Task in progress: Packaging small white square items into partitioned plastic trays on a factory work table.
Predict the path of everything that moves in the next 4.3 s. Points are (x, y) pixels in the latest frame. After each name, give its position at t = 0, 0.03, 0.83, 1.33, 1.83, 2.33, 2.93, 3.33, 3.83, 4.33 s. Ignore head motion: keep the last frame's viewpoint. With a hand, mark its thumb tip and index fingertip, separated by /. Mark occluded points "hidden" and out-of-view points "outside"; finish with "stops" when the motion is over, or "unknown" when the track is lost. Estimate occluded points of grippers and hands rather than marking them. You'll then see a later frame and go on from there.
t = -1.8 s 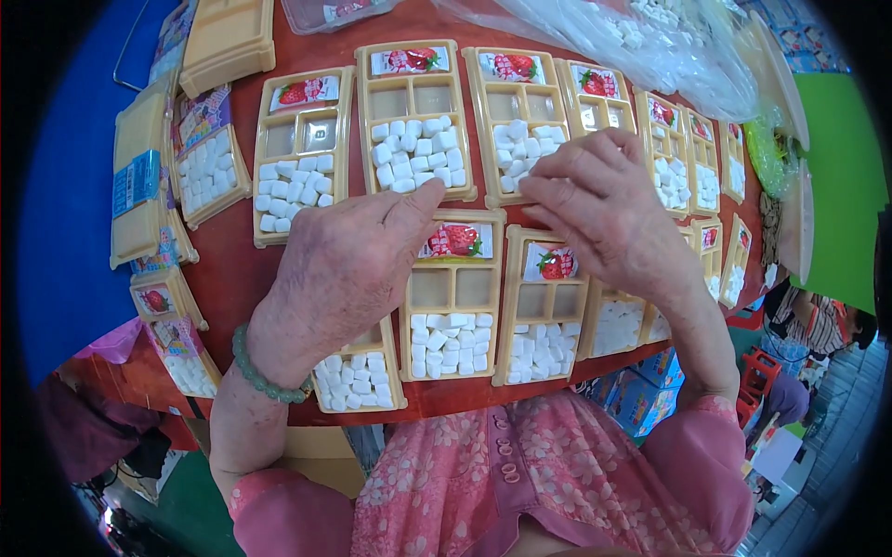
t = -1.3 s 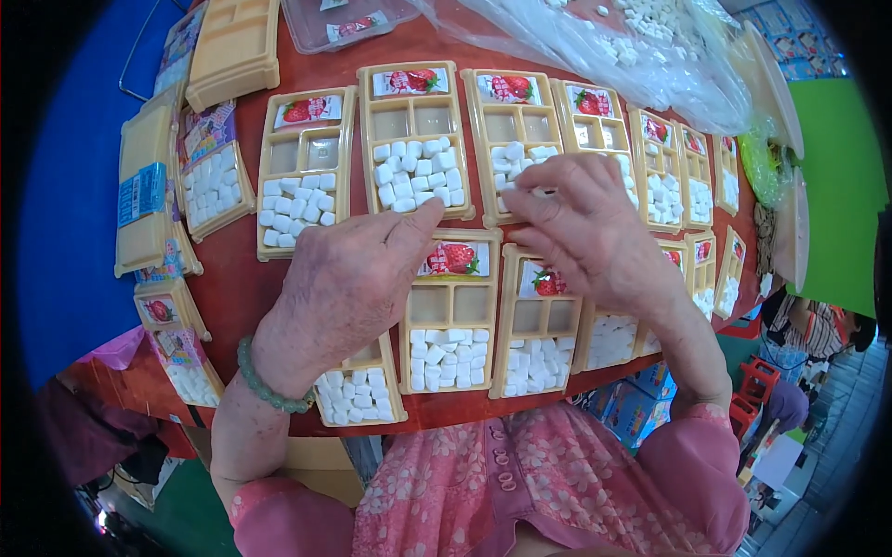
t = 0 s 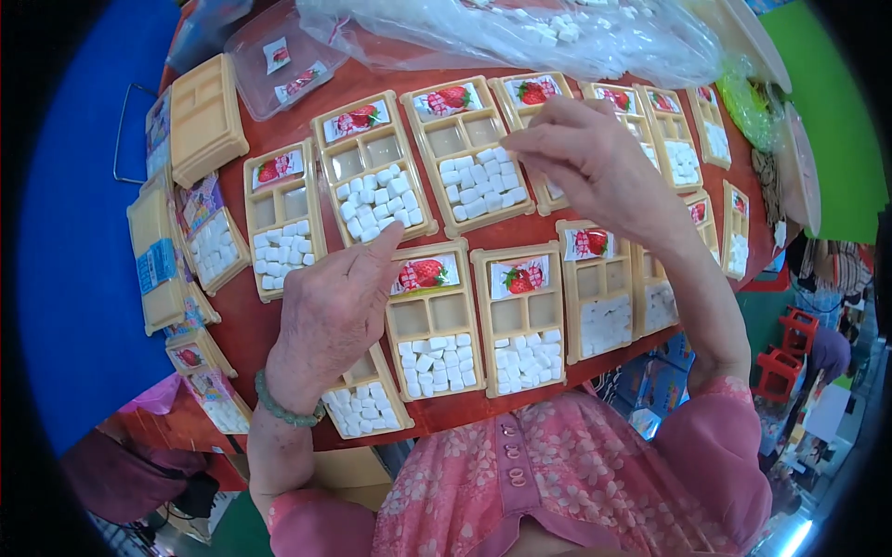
handful of small white square candies: hidden hidden hidden (525, 250) (454, 344) (331, 303) (302, 279) (304, 288) (309, 286) (303, 278)
left hand: (395, 269)/(401, 226) (394, 269)/(400, 226) (347, 239)/(378, 220) (504, 150)/(567, 199) (439, 247)/(497, 257) (309, 208)/(366, 210) (291, 188)/(333, 187) (295, 201)/(343, 200) (300, 203)/(343, 202) (293, 201)/(337, 197)
right hand: (535, 159)/(517, 146) (536, 166)/(514, 154) (601, 144)/(595, 132) (587, 193)/(568, 182) (579, 168)/(584, 155) (576, 184)/(574, 175) (588, 195)/(575, 187) (562, 182)/(559, 167) (565, 173)/(566, 166) (561, 191)/(563, 182)

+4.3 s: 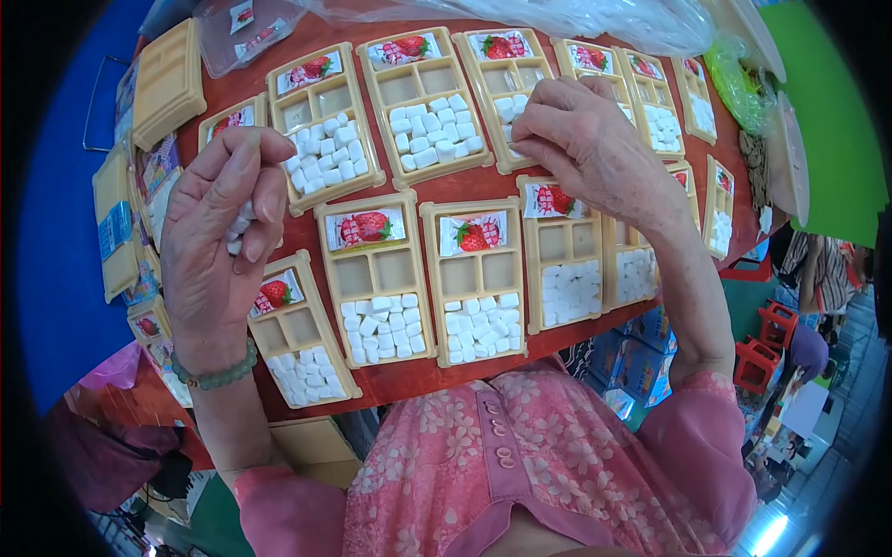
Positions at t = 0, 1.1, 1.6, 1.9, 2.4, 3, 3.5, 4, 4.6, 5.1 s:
handful of small white square candies: (240, 227) (233, 224) (238, 226) (241, 224) (240, 225) (238, 225) (239, 217) (303, 204) (450, 288) (540, 311)
small white square candy: hidden (588, 78) (588, 78) (588, 78) (588, 78) (588, 78) (597, 81) (612, 85) hidden hidden
left hand: (234, 147)/(278, 142) (229, 147)/(262, 145) (238, 148)/(268, 146) (240, 145)/(272, 145) (242, 143)/(273, 145) (240, 148)/(267, 155) (238, 147)/(265, 152) (284, 122)/(343, 150) (452, 199)/(491, 225) (550, 246)/(574, 250)
right hand: (527, 146)/(529, 137) (512, 228)/(514, 110) (555, 182)/(568, 81) (539, 203)/(546, 110) (535, 194)/(539, 101) (534, 177)/(538, 87) (584, 83)/(588, 73) (596, 95)/(607, 76) (616, 172)/(615, 150) (618, 136)/(620, 119)

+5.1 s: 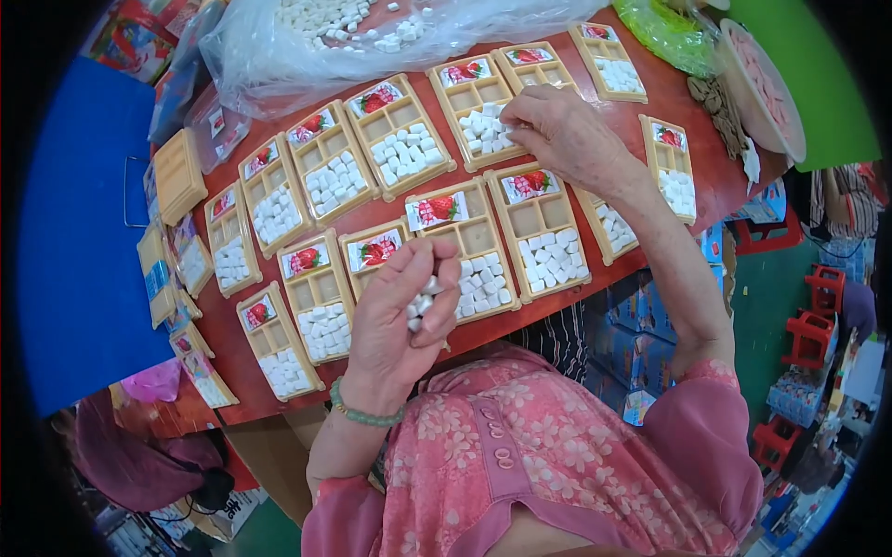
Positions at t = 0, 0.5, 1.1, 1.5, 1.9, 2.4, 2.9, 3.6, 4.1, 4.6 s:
handful of small white square candies: (421, 302) (476, 274) (433, 291) (399, 315) (396, 330) (398, 336) (401, 342) (450, 322) stops
small white square candy: (507, 128) (495, 248) hidden hidden hidden hidden hidden hidden hidden hidden
pair of small white square candies: hidden hidden hidden hidden hidden hidden hidden (467, 297) (478, 271) (503, 159)
left hand: (417, 247)/(447, 246) (455, 213)/(503, 226) (427, 231)/(460, 237) (392, 253)/(424, 257) (389, 274)/(422, 280) unknown
right hand: (514, 131)/(512, 115) (508, 233)/(503, 219) (519, 131)/(495, 110) (536, 145)/(515, 115) (520, 172)/(503, 122) (502, 193)/(484, 126) (492, 199)/(480, 118) (496, 309)/(466, 271) (520, 289)/(478, 261) (520, 159)/(509, 151)

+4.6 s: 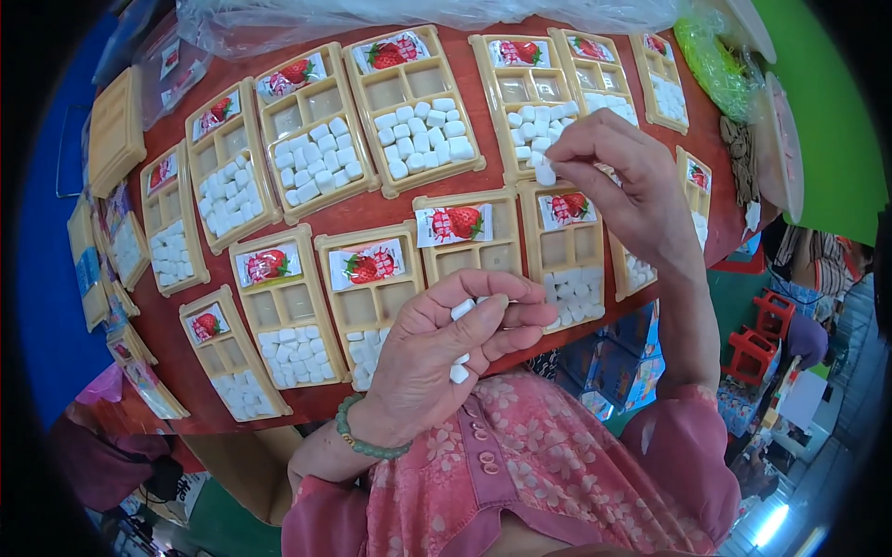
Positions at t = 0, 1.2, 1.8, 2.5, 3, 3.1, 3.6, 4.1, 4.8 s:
handful of small white square candies: (459, 365) (464, 381) (460, 386) (360, 310) hidden hidden hidden hidden hidden
pair of small white square candies: (544, 168) (540, 175) (540, 177) (574, 134) (557, 138) (556, 138) hidden hidden hidden
left hand: (486, 301)/(516, 279) (495, 320)/(526, 320) (484, 314)/(520, 328) (433, 279)/(457, 274) (502, 161)/(522, 138) (499, 158)/(515, 136) (504, 154)/(522, 131) (499, 154)/(515, 125) (500, 152)/(508, 125)
right hand: (565, 174)/(556, 162) (544, 161)/(540, 153) (557, 173)/(560, 162) (583, 139)/(577, 129) (567, 141)/(572, 132) (566, 141)/(572, 135) (568, 141)/(572, 135) (582, 140)/(577, 126) (585, 143)/(563, 110)

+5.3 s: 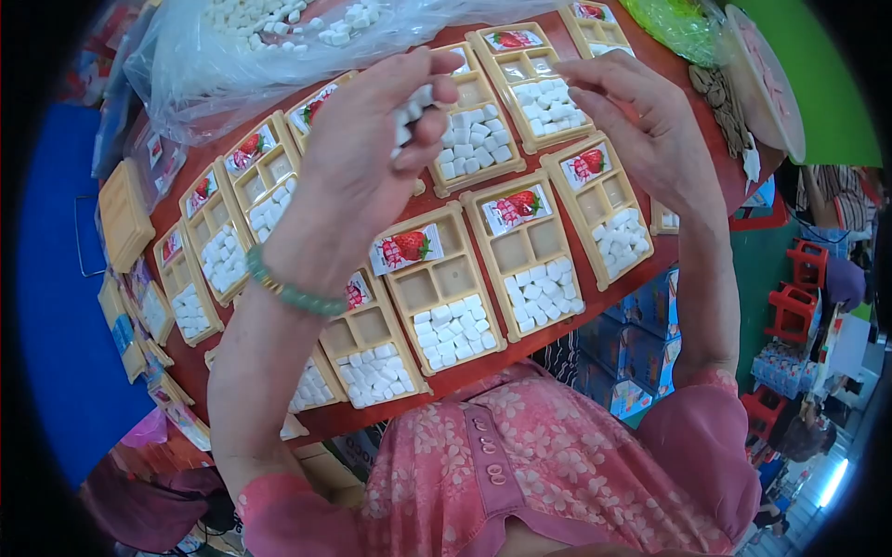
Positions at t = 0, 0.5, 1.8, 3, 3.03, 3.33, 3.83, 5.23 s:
handful of small white square candies: (410, 114) hidden hidden (504, 82) (506, 86) (540, 64) (499, 59) (534, 59)
left hand: (431, 58)/(459, 66) (506, 67)/(510, 72) (509, 114)/(508, 94) (525, 33)/(541, 46) (532, 36)/(547, 49) (574, 23)/(581, 32) (527, 15)/(539, 25) (532, 19)/(552, 31)
right hand: (581, 98)/(561, 69) (577, 117)/(571, 106) (540, 134)/(540, 72) (657, 116)/(656, 83) (672, 116)/(671, 87) (699, 126)/(691, 112) (593, 94)/(619, 44) (550, 81)/(553, 73)

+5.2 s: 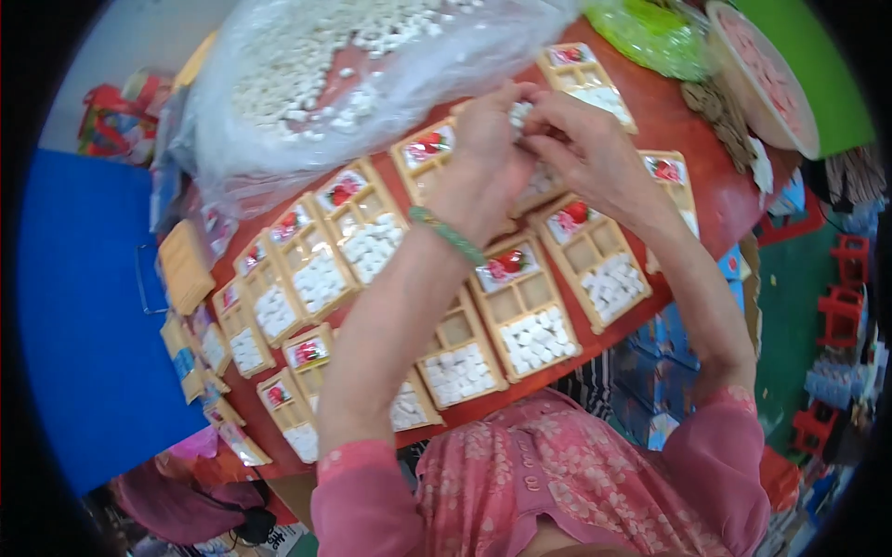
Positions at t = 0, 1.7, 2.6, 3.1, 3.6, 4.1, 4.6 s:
left hand: (511, 80)/(531, 88) (414, 68)/(404, 40) (389, 110)/(375, 73) (347, 262)/(327, 241) (322, 389)/(294, 373) (291, 423)/(271, 409) (326, 437)/(281, 419)
right hand: (533, 139)/(535, 131) (578, 95)/(588, 93) (612, 100)/(612, 97) (601, 86)/(593, 45) unknown

